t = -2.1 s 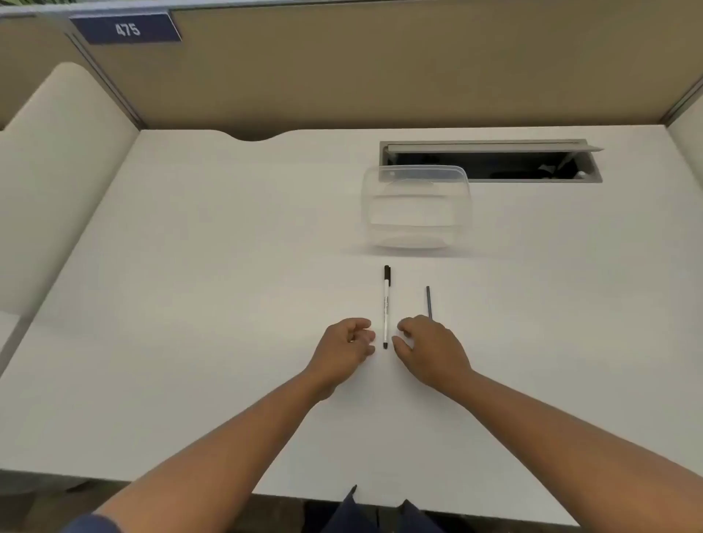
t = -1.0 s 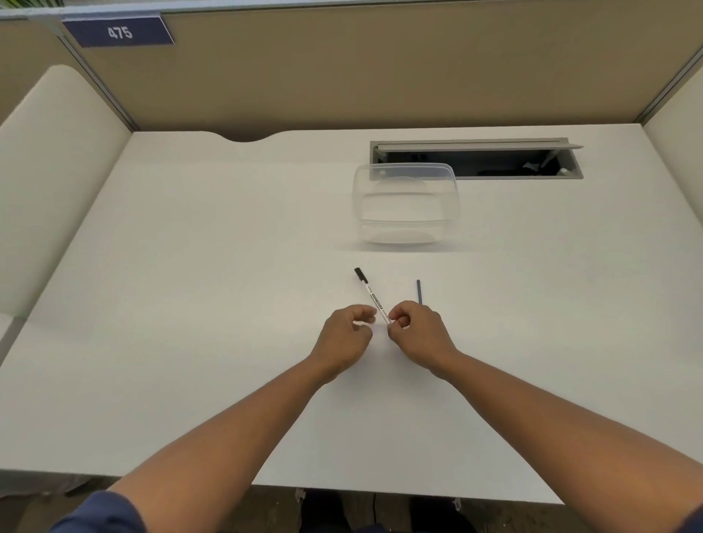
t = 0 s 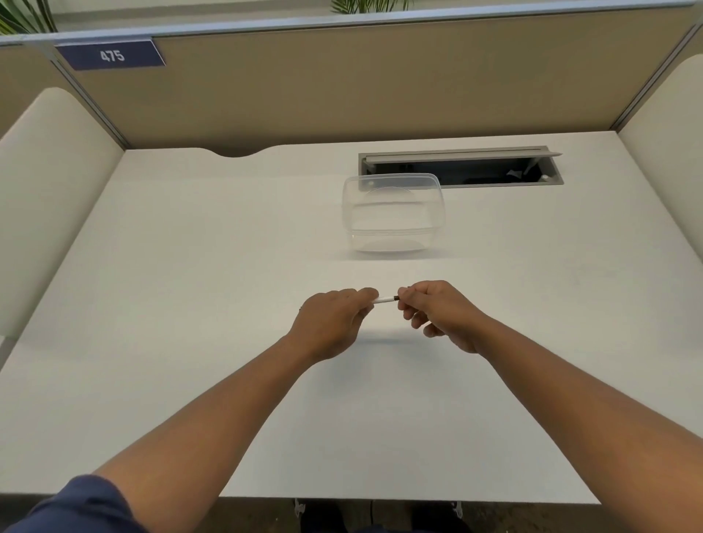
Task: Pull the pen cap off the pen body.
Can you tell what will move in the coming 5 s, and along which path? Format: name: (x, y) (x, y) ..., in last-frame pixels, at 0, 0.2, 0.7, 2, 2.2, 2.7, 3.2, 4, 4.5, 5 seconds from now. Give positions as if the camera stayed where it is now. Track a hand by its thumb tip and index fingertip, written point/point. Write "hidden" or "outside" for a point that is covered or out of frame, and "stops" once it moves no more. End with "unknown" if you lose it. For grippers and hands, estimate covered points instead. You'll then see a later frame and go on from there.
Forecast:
white pen body with black top: (378, 301) (379, 305) (354, 299) (352, 300) (349, 297) (352, 292) (353, 305) (358, 299) (354, 311) (351, 303)
short black pen end cap: (397, 298) (398, 305) (399, 310) hidden hidden hidden hidden hidden hidden (403, 320)
left hand: (365, 304)/(372, 298) (369, 306)/(375, 301) (373, 302)/(373, 303) (384, 305)/(367, 310) (381, 305)/(369, 307) (388, 300)/(372, 300) (390, 313)/(369, 319) (396, 313)/(372, 316) (394, 321)/(372, 327) (390, 313)/(369, 319)
right hand: (398, 292)/(400, 311) (398, 302)/(403, 319) (397, 308)/(399, 329) (397, 317)/(408, 334) (397, 316)/(397, 338) (396, 320)/(407, 336) (404, 321)/(426, 340) (409, 327)/(412, 344) (404, 331)/(428, 345) (408, 322)/(413, 340)

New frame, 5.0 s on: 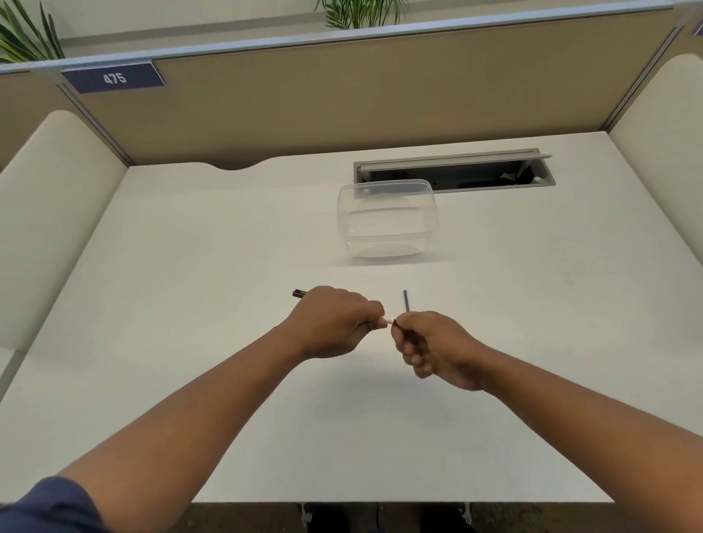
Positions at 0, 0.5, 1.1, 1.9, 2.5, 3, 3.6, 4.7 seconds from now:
white pen body with black top: (345, 308) (348, 300) (350, 304) (349, 308) (354, 312) (359, 322) (360, 331) (364, 333)
left hand: (382, 317)/(363, 323) (387, 312)/(372, 316) (388, 313)/(366, 319) (389, 314)/(367, 322) (394, 316)/(371, 324) (401, 322)/(384, 336) (402, 329)/(390, 345) (407, 332)/(392, 348)
right hand: (400, 325)/(406, 342) (403, 314)/(417, 339) (404, 315)/(411, 337) (404, 318)/(407, 341) (411, 312)/(411, 343) (416, 324)/(421, 337) (416, 334)/(422, 344) (416, 329)/(425, 359)

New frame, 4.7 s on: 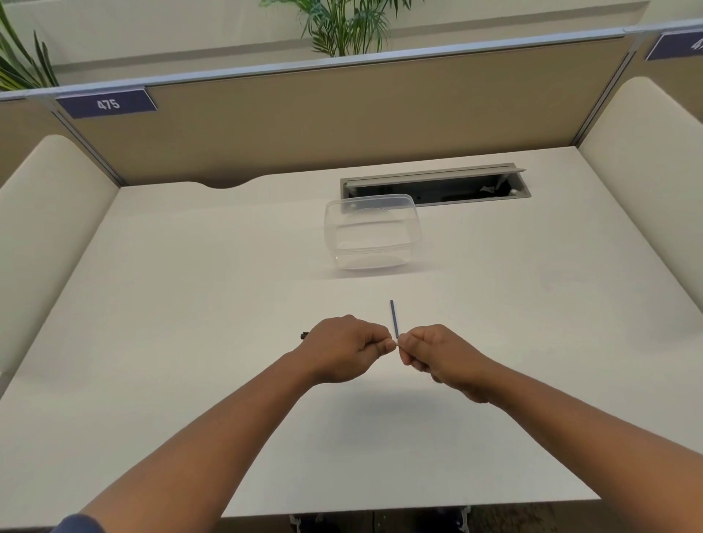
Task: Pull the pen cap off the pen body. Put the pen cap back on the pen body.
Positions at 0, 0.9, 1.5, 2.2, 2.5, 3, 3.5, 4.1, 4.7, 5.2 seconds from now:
white pen body with black top: (349, 341) (342, 337) (378, 326) (369, 329) (370, 329) (370, 328) (371, 327) (365, 331) (351, 318) (365, 329)
short black pen end cap: hidden (411, 328) (426, 306) (424, 310) (423, 310) stops
left hand: (391, 338)/(377, 355) (381, 330)/(362, 349) (375, 325)/(370, 341) (366, 328)/(366, 343) (366, 328)/(366, 342) (367, 327)/(367, 342) (366, 326)/(364, 341) (370, 331)/(378, 326) (338, 306)/(323, 299) (359, 301)/(341, 286)
right hand: (399, 336)/(408, 364) (420, 329)/(409, 326) (430, 318)/(428, 319) (428, 322)/(429, 324) (425, 320)/(427, 324) (423, 322)/(428, 324) (412, 316)/(411, 313) (381, 325)/(380, 328) (385, 331)/(387, 329) (373, 350)/(371, 342)

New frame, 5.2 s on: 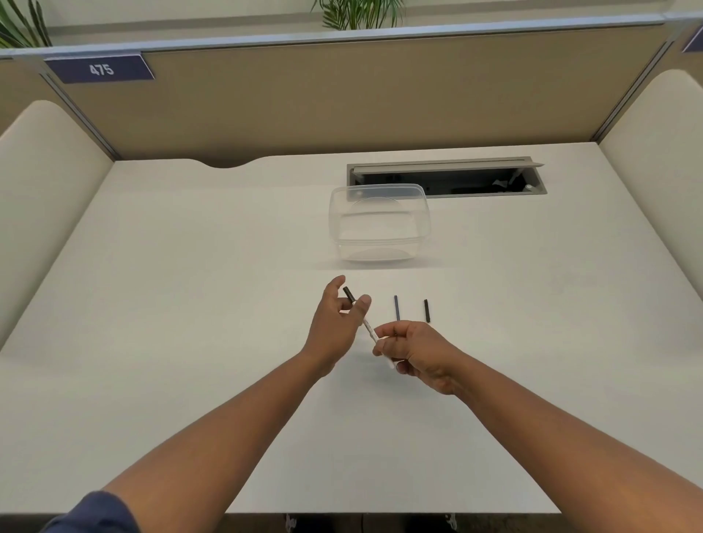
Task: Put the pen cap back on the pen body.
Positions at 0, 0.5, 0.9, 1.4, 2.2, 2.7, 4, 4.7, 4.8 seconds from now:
white pen body with black top: (368, 326) (399, 297) (405, 290) (399, 282) (384, 295) (390, 297) (352, 282) (350, 289) (352, 292)
left hand: (364, 296)/(344, 279) (361, 353)/(345, 316) (342, 350)/(347, 315) (332, 328)/(345, 314) (331, 312)/(346, 297) (330, 310)/(346, 296) (364, 309)/(364, 306) (366, 313)/(356, 321) (364, 315)/(352, 316)
right hand: (376, 349)/(374, 340) (391, 319)/(396, 313) (396, 316)/(399, 308) (392, 296)/(394, 295) (381, 302)/(382, 306) (385, 303)/(385, 307) (375, 328)/(377, 312) (375, 321)/(378, 329) (378, 321)/(382, 330)

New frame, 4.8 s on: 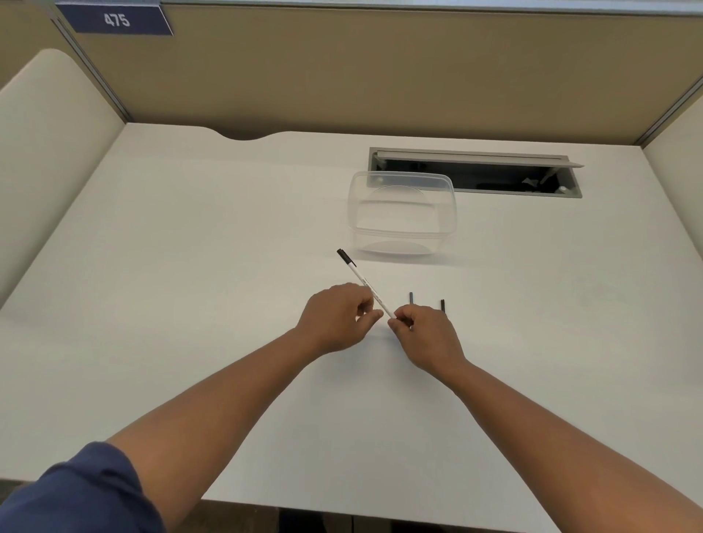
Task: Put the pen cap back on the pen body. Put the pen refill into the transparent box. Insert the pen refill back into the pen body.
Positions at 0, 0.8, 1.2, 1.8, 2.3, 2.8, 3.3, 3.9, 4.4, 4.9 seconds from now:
white pen body with black top: (367, 286) (337, 296) (342, 306) (349, 298) (348, 292) (350, 291) (351, 290) (377, 297) (365, 306) (366, 307)
blue pen refill: (411, 299) (411, 299) (411, 299) (411, 299) (411, 299) (411, 299) (411, 299) (411, 299) (413, 312) (412, 317)
dark pen refill: hidden (403, 314) (406, 281) (399, 218) (390, 229) stops
left hand: (379, 312)/(365, 311) (332, 302)/(359, 298) (344, 308)/(365, 305) (354, 299)/(372, 296) (355, 295)/(371, 290) (357, 294)/(373, 287) (359, 289)/(374, 286) (373, 300)/(380, 295) (364, 310)/(370, 310) (365, 313)/(372, 312)
right hand: (392, 319)/(395, 329) (421, 317)/(417, 326) (421, 285)/(410, 286) (421, 218)/(407, 223) (409, 226)/(398, 231) (408, 227)/(399, 229) (404, 204)/(398, 202) (419, 295)/(415, 291) (417, 318)/(421, 321) (425, 331)/(416, 324)

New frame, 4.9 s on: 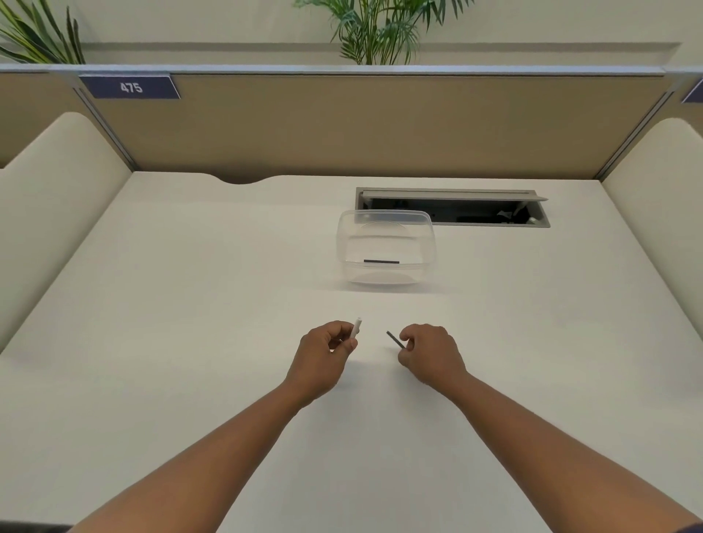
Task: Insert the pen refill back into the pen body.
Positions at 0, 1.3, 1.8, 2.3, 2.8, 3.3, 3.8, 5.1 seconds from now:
white pen body with black top: (354, 333) (366, 342) (369, 336) (365, 334) (361, 332) (365, 328) (364, 331) (343, 340)
short black pen end cap: (427, 334) (427, 334) (427, 334) (427, 334) (417, 334) (394, 317) (394, 323) hidden
blue pen refill: (398, 342) (385, 324) hidden hidden hidden hidden hidden hidden
left hand: (353, 339)/(359, 338) (365, 346)/(374, 342) (365, 343)/(373, 340) (362, 341)/(371, 337) (358, 339)/(366, 335) (361, 334)/(373, 330) (358, 335)/(374, 329) (376, 342)/(380, 346)
right hand: (411, 354)/(402, 349) (383, 332)/(382, 323) (417, 331)/(409, 325) (422, 343)/(439, 349) (425, 345)/(425, 346) (405, 324)/(400, 321) (409, 326)/(400, 323) (398, 346)/(407, 360)

